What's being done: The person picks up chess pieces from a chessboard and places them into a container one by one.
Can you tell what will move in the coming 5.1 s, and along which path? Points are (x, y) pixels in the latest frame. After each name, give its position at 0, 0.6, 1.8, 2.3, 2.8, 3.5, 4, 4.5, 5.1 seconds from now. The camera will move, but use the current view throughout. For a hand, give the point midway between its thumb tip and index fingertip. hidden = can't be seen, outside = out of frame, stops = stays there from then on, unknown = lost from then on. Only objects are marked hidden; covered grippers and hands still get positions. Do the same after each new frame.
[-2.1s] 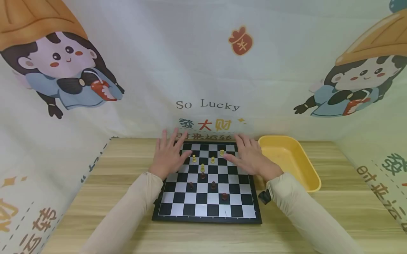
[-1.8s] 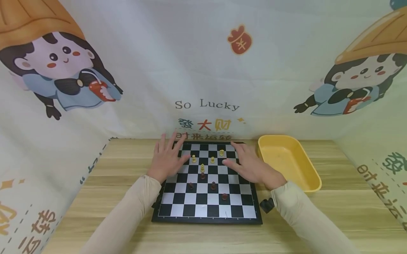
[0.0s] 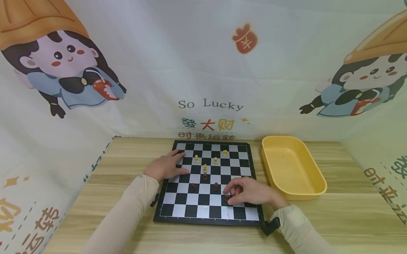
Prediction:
dark brown chess piece: (227, 198) (227, 197) (226, 191) (226, 188) (231, 177) (239, 166) (252, 150) (263, 143) (272, 142)
right hand: (220, 192) (219, 194) (218, 191) (219, 186) (224, 176) (231, 165) (243, 151) (254, 143) (262, 143)

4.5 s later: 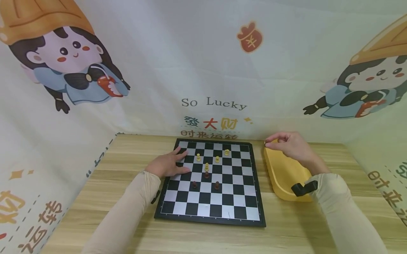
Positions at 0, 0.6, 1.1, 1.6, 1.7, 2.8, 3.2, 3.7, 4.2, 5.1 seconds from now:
dark brown chess piece: (266, 143) (275, 142) (276, 151) (277, 155) stops
right hand: (257, 143) (265, 143) (266, 151) (266, 155) (266, 155) (265, 147) (259, 143) (245, 146) (227, 153) (210, 176)

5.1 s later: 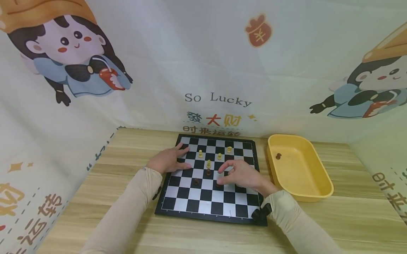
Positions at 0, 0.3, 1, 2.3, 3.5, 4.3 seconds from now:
dark brown chess piece: (219, 183) (219, 183) (219, 182) (222, 174) (245, 153) (271, 138)
right hand: (212, 174) (211, 177) (212, 181) (215, 175) (236, 154) (260, 141)

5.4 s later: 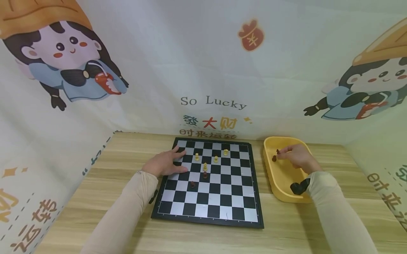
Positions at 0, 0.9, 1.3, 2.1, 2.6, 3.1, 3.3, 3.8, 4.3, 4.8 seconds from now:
dark brown chess piece: (278, 152) (271, 160) stops
right hand: (267, 154) (267, 155) (263, 149) (233, 150) (211, 159) (196, 171) (192, 174) (186, 180) stops

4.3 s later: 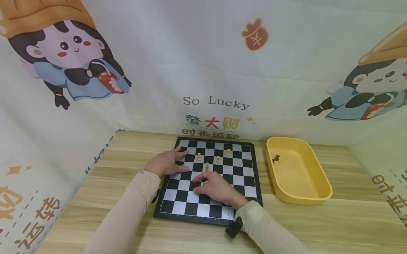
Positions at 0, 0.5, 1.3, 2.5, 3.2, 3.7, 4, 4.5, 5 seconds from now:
dark brown chess piece: (195, 183) (194, 183) (192, 185) (218, 165) (237, 156) (255, 147) (264, 144) (277, 143) (281, 145)
right hand: (189, 182) (189, 181) (188, 182) (212, 165) (229, 156) (245, 149) (254, 146) (267, 143) (270, 145)

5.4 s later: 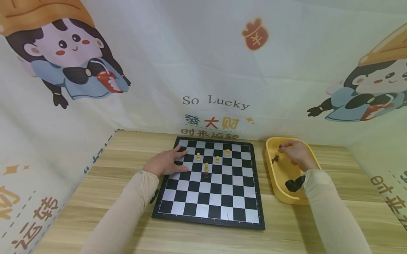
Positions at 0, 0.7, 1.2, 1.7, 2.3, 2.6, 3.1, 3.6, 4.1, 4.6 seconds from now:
dark brown chess piece: (280, 147) (274, 152) stops
right hand: (269, 148) (269, 148) (265, 143) (242, 144) (213, 156) (204, 165) (201, 169) stops

